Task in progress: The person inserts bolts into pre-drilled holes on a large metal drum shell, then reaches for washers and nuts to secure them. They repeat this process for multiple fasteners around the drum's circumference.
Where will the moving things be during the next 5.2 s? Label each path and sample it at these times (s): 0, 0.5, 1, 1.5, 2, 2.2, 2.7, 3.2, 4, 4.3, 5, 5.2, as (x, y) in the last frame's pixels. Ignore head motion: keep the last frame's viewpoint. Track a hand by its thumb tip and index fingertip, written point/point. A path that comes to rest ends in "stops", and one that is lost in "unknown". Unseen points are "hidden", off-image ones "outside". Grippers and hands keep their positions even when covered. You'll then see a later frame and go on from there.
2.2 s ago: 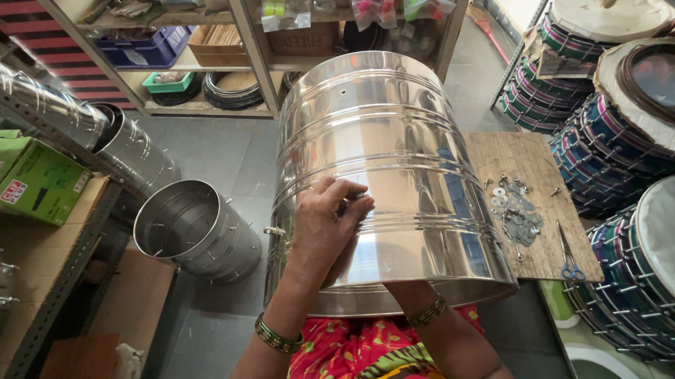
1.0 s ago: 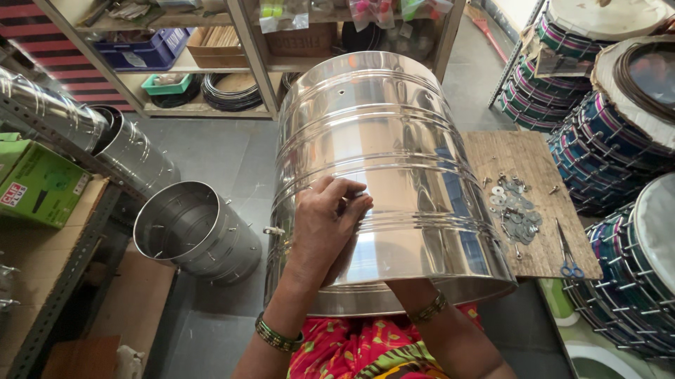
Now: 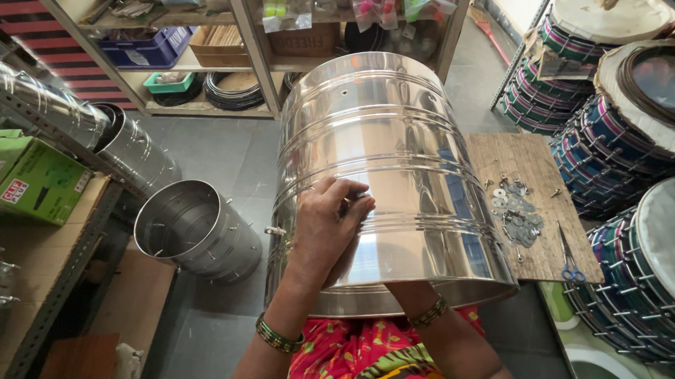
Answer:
left hand: (372, 201)/(363, 190) (372, 201)/(365, 192) (370, 201)/(360, 193) (371, 201)/(361, 195) (367, 200)/(358, 192) (367, 200)/(358, 192) (369, 200)/(357, 193) (366, 204)/(356, 198) (362, 206)/(350, 196) (357, 203)/(349, 194) stops
right hand: (391, 222)/(377, 211) (391, 223)/(377, 212) (390, 223)/(378, 212) (391, 222)/(379, 210) (390, 222)/(381, 211) (386, 226)/(378, 214) (380, 224)/(366, 212) (383, 220)/(371, 208) (403, 217)/(392, 204) (398, 220)/(387, 208) (392, 221)/(383, 210) (389, 221)/(380, 209)

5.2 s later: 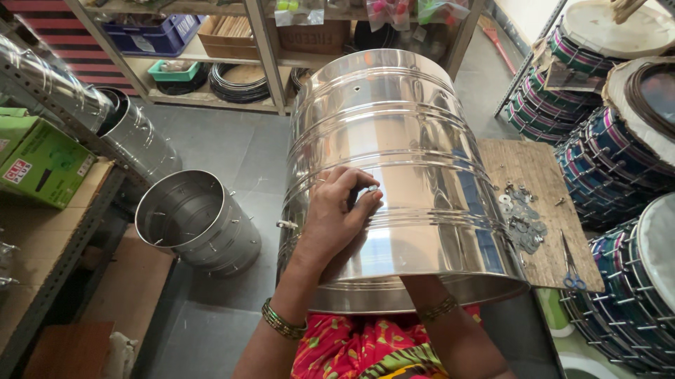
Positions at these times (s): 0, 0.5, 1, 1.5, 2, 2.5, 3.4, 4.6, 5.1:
large shiny steel drum shell: (390, 178) (390, 178) (388, 180) (384, 182) (389, 180) (393, 181) (393, 186) (386, 177) (423, 175)
small chrome lug fastener: (372, 188) (374, 191) (376, 190) (370, 195) (372, 193) (341, 196) (285, 232) (280, 222) (305, 220)
left hand: (376, 195)/(372, 184) (376, 195)/(378, 189) (368, 190)/(368, 180) (363, 213)/(358, 186) (310, 261)/(311, 225) (289, 264)/(287, 240) (312, 301)/(258, 258) (413, 254)/(372, 191) (395, 205)/(379, 181)
right hand: (402, 218)/(393, 207) (389, 218)/(381, 207) (386, 214)/(380, 203) (383, 228)/(380, 217) (547, 276)/(547, 280) (524, 269)/(522, 239) (483, 272)/(457, 242) (476, 269)/(458, 241) (613, 262)/(608, 251)

